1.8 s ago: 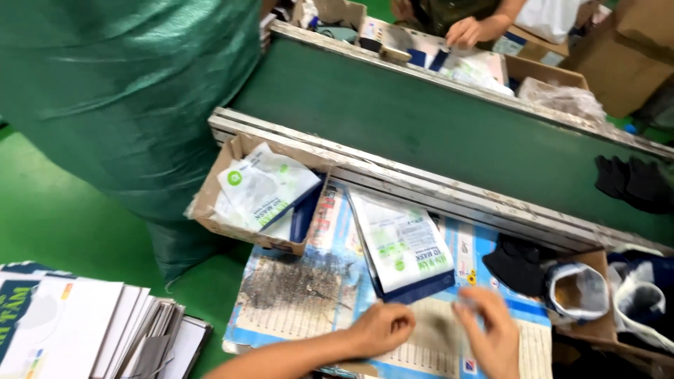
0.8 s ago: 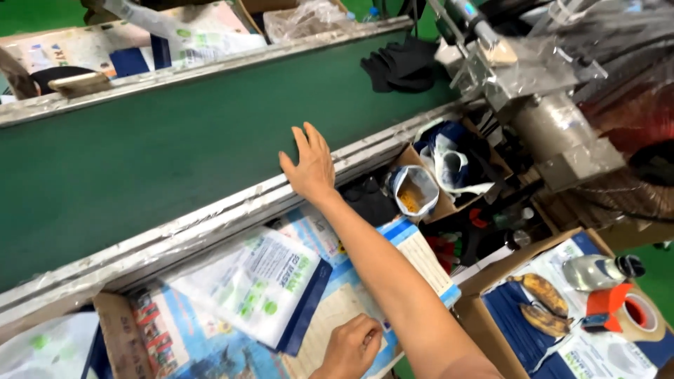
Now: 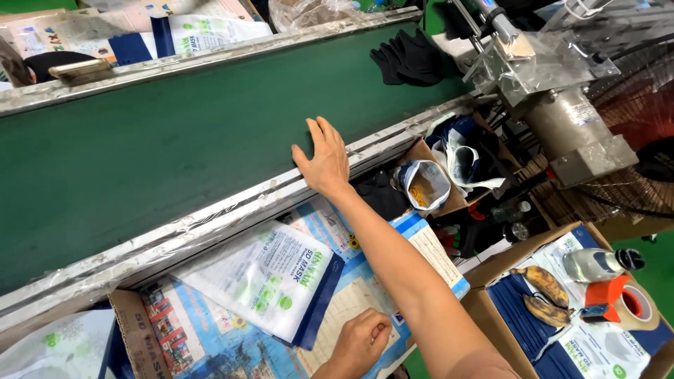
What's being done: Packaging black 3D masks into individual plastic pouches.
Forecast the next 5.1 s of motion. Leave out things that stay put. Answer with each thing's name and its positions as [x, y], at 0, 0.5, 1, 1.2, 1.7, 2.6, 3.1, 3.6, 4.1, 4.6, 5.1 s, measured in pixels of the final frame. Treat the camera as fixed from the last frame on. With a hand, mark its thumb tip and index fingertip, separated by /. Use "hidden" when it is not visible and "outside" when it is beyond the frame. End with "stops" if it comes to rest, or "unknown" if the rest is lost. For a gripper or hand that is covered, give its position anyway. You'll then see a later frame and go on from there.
stack of black masks: [409, 60] [409, 60] [409, 60] [351, 56] [340, 137] [421, 362] outside outside [403, 298] [393, 321] [375, 336]
white and blue mask pouch: [269, 282] [269, 282] [269, 282] [269, 282] [269, 282] [269, 282] [269, 282] [269, 282] [269, 282] [276, 284] [295, 310]
left hand: [389, 329]/[387, 327] [389, 327]/[389, 326] [384, 322]/[382, 325] [380, 314]/[377, 315] [389, 326]/[382, 313] outside outside/[337, 370] outside [324, 328]/[320, 317] [324, 330]/[321, 328] [333, 364]/[332, 355]
right hand: [295, 149]/[311, 118] [296, 150]/[309, 122] [304, 118]/[313, 65] [336, 95]/[354, 57] [361, 148]/[357, 125] outside/[362, 369] outside/[349, 361] outside/[341, 371] [373, 305]/[363, 297] [360, 324]/[352, 306] [349, 335]/[342, 324]

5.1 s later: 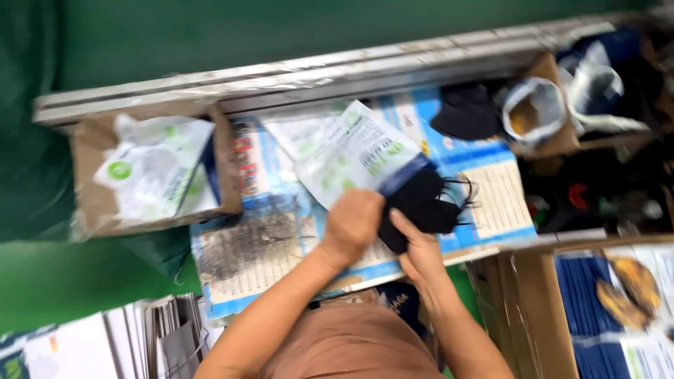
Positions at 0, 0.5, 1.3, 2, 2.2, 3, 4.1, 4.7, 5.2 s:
stack of black masks: [421, 206] [426, 248] [414, 237] [394, 248] [390, 238] hidden hidden hidden hidden
white and blue mask pouch: [361, 160] [369, 225] [359, 290] [354, 297] [351, 294] [369, 266] [378, 257] [369, 242] hidden
left hand: [376, 209]/[379, 198] [402, 264]/[401, 248] [376, 269]/[388, 223] [361, 245]/[374, 240] [353, 245]/[368, 241] [370, 246]/[367, 242] [379, 257]/[378, 246] [365, 227]/[368, 209] [87, 63]/[77, 57]
right hand: [397, 217]/[395, 208] [393, 249]/[396, 230] [406, 268]/[398, 262] [395, 263]/[384, 258] [397, 261]/[386, 255] [387, 252]/[389, 249] [405, 262]/[406, 254] unknown

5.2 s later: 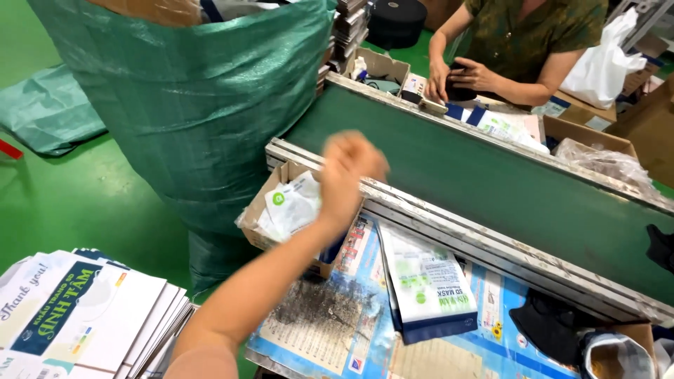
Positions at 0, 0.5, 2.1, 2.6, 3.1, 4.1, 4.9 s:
stack of black masks: [661, 248] [661, 248] [661, 248] [645, 218] [550, 243] [405, 339] [396, 349]
left hand: [368, 156]/[362, 151] [385, 317]/[385, 314] unknown

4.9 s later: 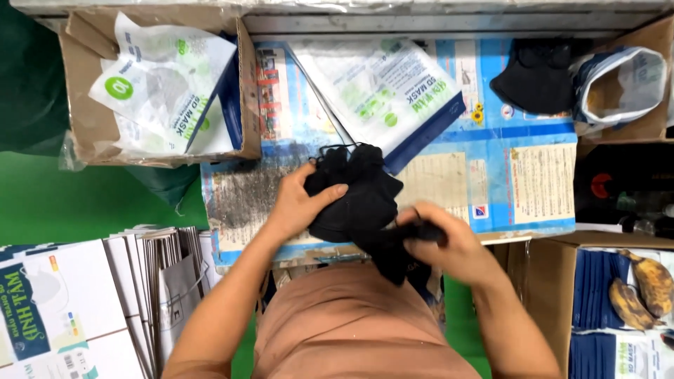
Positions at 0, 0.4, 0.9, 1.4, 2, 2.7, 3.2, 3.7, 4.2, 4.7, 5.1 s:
stack of black masks: [355, 200] [355, 204] [352, 214] [453, 211] [391, 241] [512, 151] [499, 152] [455, 150] [475, 218] hidden hidden
white and blue mask pouch: [384, 100] [384, 100] [384, 100] [384, 100] [384, 100] [384, 100] [371, 80] [379, 91] [413, 131] [405, 208] [432, 239]
left hand: [342, 184]/[331, 174] [355, 208]/[344, 190] [343, 213]/[344, 167] [301, 191]/[370, 228] [373, 239]/[389, 215] [409, 157]/[420, 136] [406, 139]/[406, 133] [399, 129]/[398, 125] [439, 189]/[436, 168] [462, 264]/[464, 230] [460, 234]/[466, 216]
right hand: [407, 246]/[398, 222] [375, 202]/[374, 158] [353, 221]/[354, 194] [411, 248]/[403, 211] [389, 232]/[390, 201] [470, 157]/[463, 148] [454, 157]/[459, 142] [419, 164]/[424, 148] [431, 189]/[444, 172] [421, 224]/[427, 211] [472, 235]/[480, 210]

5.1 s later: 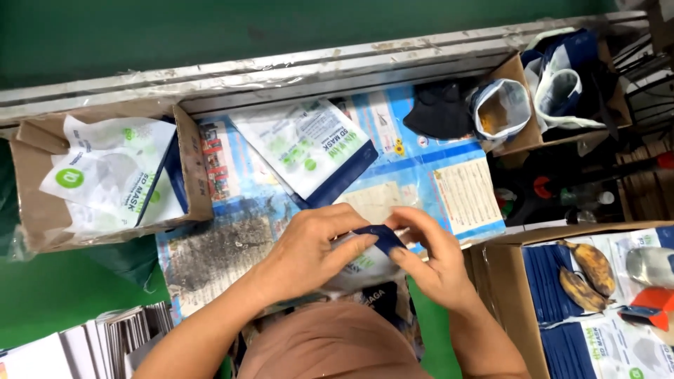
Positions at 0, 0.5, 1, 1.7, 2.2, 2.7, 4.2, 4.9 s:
white and blue mask pouch: [363, 258] [361, 248] [348, 245] hidden hidden hidden hidden hidden
stack of black masks: hidden hidden outside outside outside [356, 59] [324, 264] [385, 216]
left hand: [371, 244]/[374, 229] [355, 227]/[351, 224] [325, 183]/[322, 181] [268, 201]/[266, 194] unknown
right hand: [392, 246]/[392, 223] [379, 248]/[383, 247] [425, 235]/[414, 231] [365, 145]/[374, 118] outside [382, 79]/[392, 66] [334, 258]/[330, 222] [368, 227]/[364, 213]

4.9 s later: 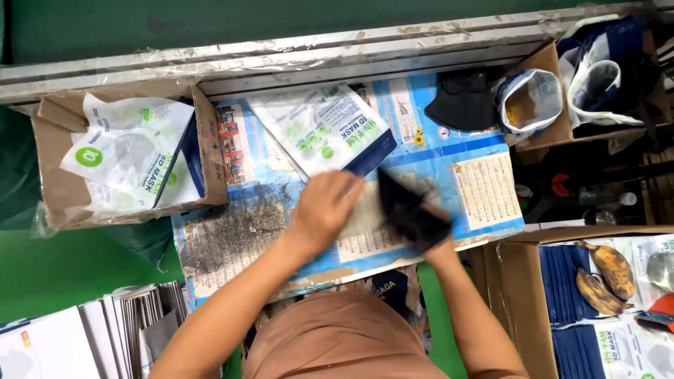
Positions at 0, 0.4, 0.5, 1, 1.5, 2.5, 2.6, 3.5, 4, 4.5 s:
stack of black masks: [413, 213] [433, 181] [433, 184] [398, 175] [429, 219] hidden hidden hidden hidden hidden
white and blue mask pouch: [326, 131] [329, 131] [327, 132] [330, 137] [353, 170] [374, 251] [377, 257] [389, 239] [352, 202] hidden
left hand: [357, 205]/[369, 187] [358, 184]/[355, 176] [358, 180]/[355, 176] [351, 178]/[348, 174] [368, 225]/[361, 209] [387, 238]/[393, 219] [390, 235]/[395, 221] [372, 220]/[362, 218] [307, 141]/[302, 145] [264, 114]/[276, 117]
right hand: [394, 223]/[391, 208] [404, 193]/[401, 185] [402, 195]/[400, 185] [378, 193]/[379, 184] [387, 217]/[385, 207] [406, 237]/[396, 219] [419, 228]/[411, 203] [410, 253]/[412, 251] unknown

